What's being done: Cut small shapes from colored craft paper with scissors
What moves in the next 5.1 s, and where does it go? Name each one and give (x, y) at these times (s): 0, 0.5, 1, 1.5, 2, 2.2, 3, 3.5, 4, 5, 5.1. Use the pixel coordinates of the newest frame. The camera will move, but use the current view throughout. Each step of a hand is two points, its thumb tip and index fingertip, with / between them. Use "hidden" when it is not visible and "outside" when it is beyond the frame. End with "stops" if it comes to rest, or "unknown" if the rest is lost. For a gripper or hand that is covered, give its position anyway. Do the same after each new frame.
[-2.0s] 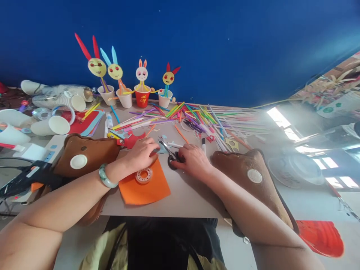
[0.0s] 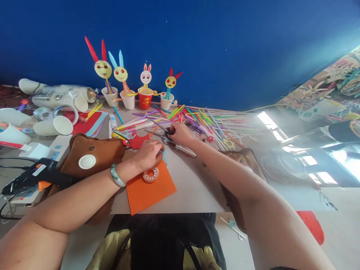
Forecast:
black-handled scissors: (167, 131) (180, 142) (188, 139) (188, 142) (188, 141) (187, 141) (187, 143) (187, 143) (185, 142) (170, 151) (170, 150)
small light-blue paper cutout: hidden (158, 150) (164, 150) (170, 151) (172, 150) (171, 150) (172, 149) (172, 149) (159, 132) stops
left hand: (161, 153)/(162, 153) (169, 150)/(169, 149) (165, 149)/(165, 152) (165, 158)/(169, 160) (171, 153)/(167, 155) (169, 152)/(167, 154) (174, 152)/(168, 153) (172, 152)/(168, 154) (161, 133)/(158, 137) (162, 133)/(160, 139) (164, 135)/(162, 140)
right hand: (170, 136)/(173, 132) (170, 151)/(181, 145) (173, 146)/(181, 147) (174, 151)/(180, 150) (173, 150)/(184, 148) (173, 151)/(183, 149) (174, 152)/(183, 150) (174, 153)/(183, 150) (174, 149)/(183, 151) (165, 160)/(175, 158) (165, 160)/(175, 158)

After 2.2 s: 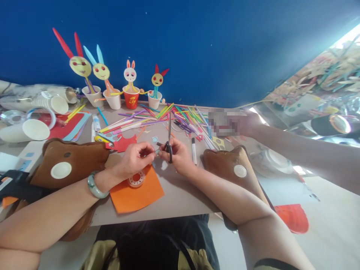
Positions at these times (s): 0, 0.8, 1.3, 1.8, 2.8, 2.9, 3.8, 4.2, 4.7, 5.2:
black-handled scissors: (169, 143) (168, 145) (168, 145) (167, 143) (158, 153) stops
small light-blue paper cutout: (157, 151) (158, 151) (158, 151) (143, 133) (143, 132) (145, 133) (148, 138) stops
left hand: (155, 154)/(153, 156) (159, 153)/(154, 154) (158, 154)/(154, 156) (145, 134)/(143, 138) (145, 134)/(145, 140) (147, 136)/(147, 141) (151, 140)/(149, 145) (150, 139)/(148, 145) stops
right hand: (157, 153)/(170, 150) (158, 154)/(170, 151) (159, 154)/(170, 151) (159, 150)/(169, 152) (151, 163)/(163, 160) stops

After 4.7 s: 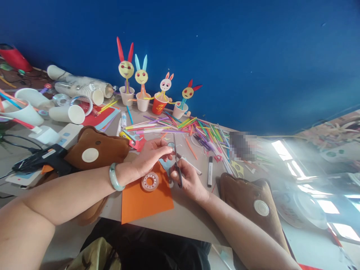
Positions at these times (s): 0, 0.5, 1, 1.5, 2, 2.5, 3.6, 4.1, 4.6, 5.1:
small light-blue paper cutout: (171, 146) (171, 145) (167, 140) (164, 138) (164, 136) (167, 141) (170, 145) (171, 146) stops
left hand: (173, 148)/(169, 153) (174, 147)/(171, 152) (170, 142)/(167, 146) (167, 139)/(164, 144) (166, 139)/(161, 142) (169, 143)/(165, 147) (174, 147)/(169, 152) stops

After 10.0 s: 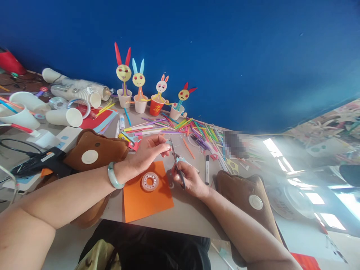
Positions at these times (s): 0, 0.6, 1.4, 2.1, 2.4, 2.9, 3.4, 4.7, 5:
black-handled scissors: (177, 164) (177, 164) (176, 164) (176, 163) (176, 163) (180, 160) (180, 176) (152, 196) (152, 197)
small light-blue paper cutout: (169, 143) (168, 142) (167, 141) (167, 140) (167, 140) (166, 139) (168, 145) (141, 156) (139, 157)
left hand: (171, 145)/(167, 149) (170, 145)/(167, 149) (168, 143)/(165, 147) (167, 142)/(164, 146) (167, 142)/(164, 145) (167, 141)/(164, 145) (169, 146)/(166, 152) (139, 155)/(138, 156) (137, 155)/(137, 156)
right hand: (173, 176)/(180, 176) (173, 176)/(179, 176) (173, 176)/(180, 176) (173, 177)/(179, 176) (173, 176)/(179, 176) (176, 170)/(179, 173) (173, 187)/(178, 183) (160, 198)/(165, 197) (160, 197)/(166, 198)

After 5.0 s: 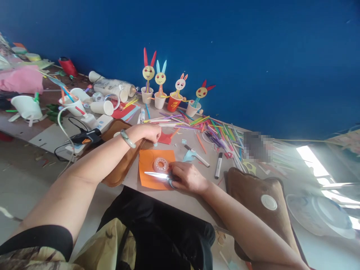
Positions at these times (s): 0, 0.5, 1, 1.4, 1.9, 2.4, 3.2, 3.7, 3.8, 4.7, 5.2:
black-handled scissors: (163, 177) (164, 177) (163, 177) (163, 176) (163, 177) (163, 177) (163, 177) (198, 153) (205, 149) (201, 148) (202, 149)
small light-blue paper cutout: (184, 141) (184, 141) (184, 141) (184, 141) (184, 141) (184, 141) (184, 142) (188, 139) (188, 140) (191, 148) (192, 148)
left hand: (154, 142)/(153, 143) (151, 139)/(152, 140) (145, 142)/(147, 142) (145, 144)/(147, 144) (153, 137)/(154, 140) (165, 128)/(169, 131) (181, 142)/(183, 142) (186, 139)/(184, 139) (186, 140)/(184, 140) (189, 149)/(188, 149) (190, 149)/(189, 149)
right hand: (170, 178)/(175, 180) (169, 179)/(175, 180) (169, 180)/(174, 179) (170, 179)/(175, 179) (169, 179)/(174, 179) (169, 180)/(174, 179) (169, 181)/(174, 180) (190, 157)/(193, 160) (196, 149)/(198, 155) (192, 150)/(194, 153) (192, 151)/(194, 153)

